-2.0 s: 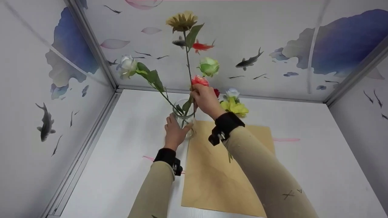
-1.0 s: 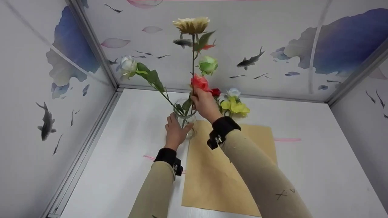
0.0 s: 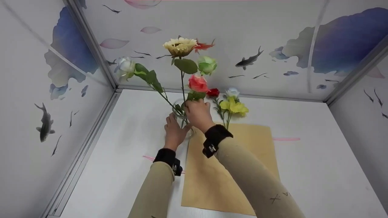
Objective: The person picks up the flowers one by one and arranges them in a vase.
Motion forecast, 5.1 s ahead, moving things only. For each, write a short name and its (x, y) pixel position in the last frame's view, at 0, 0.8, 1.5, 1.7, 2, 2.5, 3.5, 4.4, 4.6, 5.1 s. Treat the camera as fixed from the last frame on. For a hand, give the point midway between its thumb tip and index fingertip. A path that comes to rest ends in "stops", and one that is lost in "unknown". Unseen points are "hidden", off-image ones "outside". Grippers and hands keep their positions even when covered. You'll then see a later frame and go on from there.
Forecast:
beige sunflower: (182, 70) (174, 89) stops
yellow flower: (233, 108) (233, 108) (233, 108) (233, 108) (233, 108) (233, 108) (233, 108) (227, 108) (222, 108) (220, 108)
right hand: (188, 108) (184, 110) (199, 109) (210, 111) (220, 114) (230, 120) (232, 134) (232, 143) (231, 144) (229, 137)

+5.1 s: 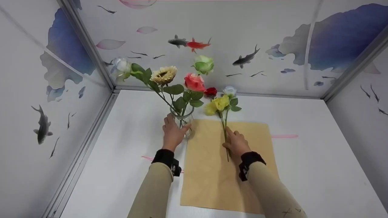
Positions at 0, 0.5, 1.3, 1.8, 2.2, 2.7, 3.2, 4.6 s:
yellow flower: (218, 107) (213, 108) (211, 111) (209, 110) (221, 100) (225, 89) (229, 76) (208, 45)
right hand: (227, 136) (225, 136) (228, 141) (229, 140) (232, 135) (231, 126) (228, 118) (209, 95)

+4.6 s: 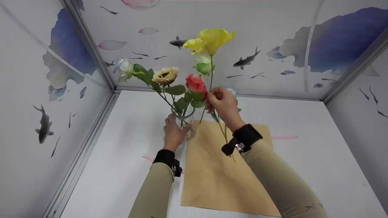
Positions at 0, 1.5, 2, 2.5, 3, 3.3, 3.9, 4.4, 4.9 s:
yellow flower: (210, 47) (191, 55) (187, 58) (184, 61) (184, 72) stops
right hand: (211, 96) (197, 97) (195, 101) (193, 103) (196, 106) (208, 107) (228, 116) (236, 122) (235, 127)

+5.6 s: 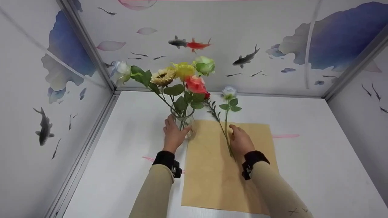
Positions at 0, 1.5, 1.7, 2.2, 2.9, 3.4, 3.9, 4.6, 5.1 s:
pale blue rose: (229, 96) (238, 100) (257, 109) (250, 108) (250, 111) (250, 112) (250, 110) (280, 89) (292, 82)
right hand: (233, 131) (230, 141) (229, 143) (231, 138) (242, 136) (245, 139) (247, 140) (252, 118) (244, 103)

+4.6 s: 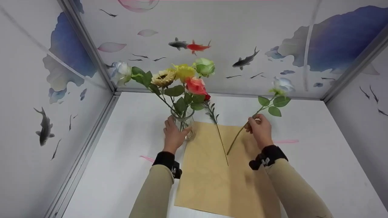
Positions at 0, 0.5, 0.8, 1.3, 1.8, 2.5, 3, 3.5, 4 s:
pale blue rose: (279, 90) (291, 83) (292, 80) (292, 80) (279, 79) (250, 81) (242, 86) (238, 90) (240, 90)
right hand: (252, 119) (244, 104) (241, 98) (239, 93) (228, 95) (210, 103) (203, 108) (201, 110) (206, 105)

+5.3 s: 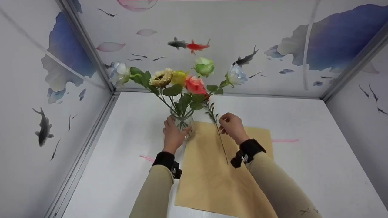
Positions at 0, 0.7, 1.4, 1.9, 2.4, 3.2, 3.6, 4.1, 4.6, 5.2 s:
red carnation: (212, 113) (211, 113) (209, 112) (208, 112) (215, 110) (235, 106) (247, 104) (242, 104) (244, 93) (242, 89)
right hand: (222, 121) (225, 143) (227, 144) (230, 142) (233, 141) (241, 136) (243, 134) (237, 128) (235, 124) (232, 123)

